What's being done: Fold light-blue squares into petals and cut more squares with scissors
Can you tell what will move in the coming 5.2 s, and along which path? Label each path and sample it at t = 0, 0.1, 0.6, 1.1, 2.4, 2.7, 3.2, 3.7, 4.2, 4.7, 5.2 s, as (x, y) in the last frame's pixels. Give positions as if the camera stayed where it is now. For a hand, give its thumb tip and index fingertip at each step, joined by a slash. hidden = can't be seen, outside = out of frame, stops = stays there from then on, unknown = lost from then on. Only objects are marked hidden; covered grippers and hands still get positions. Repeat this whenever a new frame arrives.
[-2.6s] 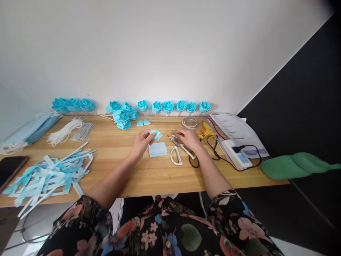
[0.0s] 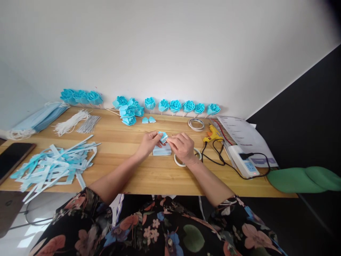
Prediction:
left hand: (166, 133)/(163, 140) (166, 133)/(164, 140) (166, 133)/(164, 140) (165, 132)/(163, 139) (166, 136)/(163, 141) (168, 140)/(164, 141) (170, 140)/(165, 142) (165, 133)/(161, 137) stops
right hand: (169, 140)/(167, 141) (169, 140)/(167, 141) (167, 140)/(166, 142) (174, 135)/(170, 129) (169, 140)/(167, 127) (170, 139)/(167, 128) (170, 139)/(167, 129) (180, 138)/(178, 137) (180, 139)/(177, 140) (180, 133)/(178, 134) (175, 136)/(172, 136)

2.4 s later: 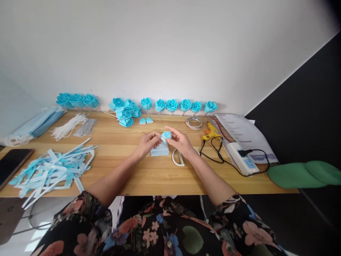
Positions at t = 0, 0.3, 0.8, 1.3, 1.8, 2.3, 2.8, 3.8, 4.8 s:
right hand: (166, 140)/(164, 127) (166, 139)/(163, 128) (167, 138)/(164, 129) (177, 137)/(175, 137) (177, 138)/(175, 139) (178, 133)/(175, 134) (172, 136)/(169, 136) (171, 136)/(168, 137) (171, 134)/(167, 126)

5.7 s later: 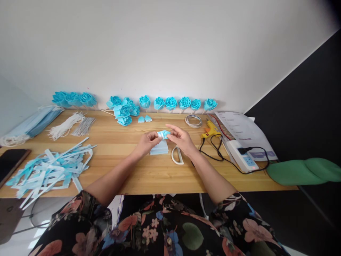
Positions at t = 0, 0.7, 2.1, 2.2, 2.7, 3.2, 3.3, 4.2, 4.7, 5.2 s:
folded light-blue petal: (164, 134) (165, 138) (166, 141) (166, 142) (165, 136) stops

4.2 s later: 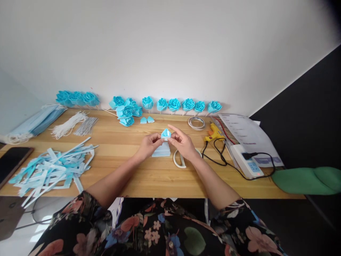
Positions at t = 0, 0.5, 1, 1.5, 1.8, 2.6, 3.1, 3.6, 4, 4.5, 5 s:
folded light-blue petal: (166, 134) (168, 136) (166, 137) (165, 137) (167, 135) (162, 124) (158, 120) (153, 120) stops
left hand: (166, 139)/(160, 144) (165, 137)/(162, 142) (165, 138)/(161, 143) (167, 140)/(160, 143) (164, 136)/(161, 141) (151, 126)/(153, 132) (151, 129)/(154, 132) (149, 129)/(153, 124) (129, 115)/(134, 112) (107, 110)/(109, 106) (110, 107)/(112, 109)
right hand: (169, 139)/(167, 125) (167, 141)/(167, 126) (169, 139)/(166, 129) (171, 136)/(167, 128) (171, 137)/(168, 128) (163, 124)/(161, 121) (160, 122)/(158, 116) (155, 123)/(151, 119) (161, 123)/(157, 118) (182, 136)/(178, 134) (183, 137)/(179, 135)

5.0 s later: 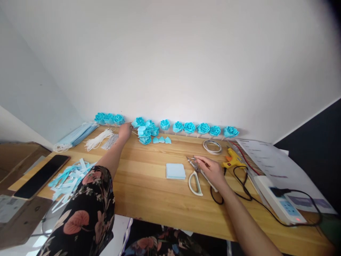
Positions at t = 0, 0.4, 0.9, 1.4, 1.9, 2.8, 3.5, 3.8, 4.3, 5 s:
blue rose with white stem: (139, 122) (143, 120) (143, 120) (144, 119) stops
left hand: (132, 126)/(133, 128) (136, 125)/(136, 127) (137, 125)/(137, 127) (137, 124)/(138, 126) (139, 125)/(139, 127) (169, 147)/(172, 142) (172, 159)/(175, 156) (173, 158)/(175, 156) (172, 158)/(175, 156) (171, 163)/(176, 157)
right hand: (198, 160)/(194, 158) (197, 161)/(192, 159) (199, 162)/(193, 158) (201, 160)/(195, 158) (201, 161)/(195, 157) (192, 163)/(191, 166) (176, 170)/(176, 165) (176, 169)/(177, 166) (178, 165)/(179, 167) (179, 164)/(177, 165)

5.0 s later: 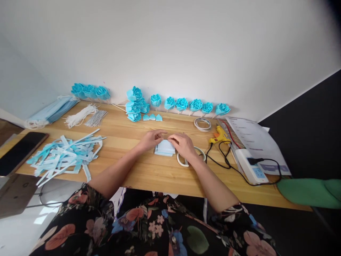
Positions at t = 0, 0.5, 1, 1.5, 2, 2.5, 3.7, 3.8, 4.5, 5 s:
light-blue fabric square: (165, 146) (164, 146) (164, 145) (169, 137) (169, 141) (177, 129) (163, 130) (163, 131) stops
left hand: (162, 139)/(167, 133) (163, 139)/(167, 135) (164, 136)/(167, 134) (169, 138)/(169, 125) (170, 140)/(171, 132) (168, 139)/(169, 133) (165, 130)/(162, 132) (166, 131)/(163, 133) (167, 136)/(166, 130) (164, 135)/(166, 125)
right hand: (169, 140)/(167, 141) (167, 145)/(167, 142) (167, 145)/(168, 145) (170, 138)/(169, 134) (172, 135)/(170, 136) (184, 128)/(182, 128) (174, 135)/(171, 130) (172, 136)/(171, 132) (172, 136)/(172, 135) (170, 138)/(170, 139)

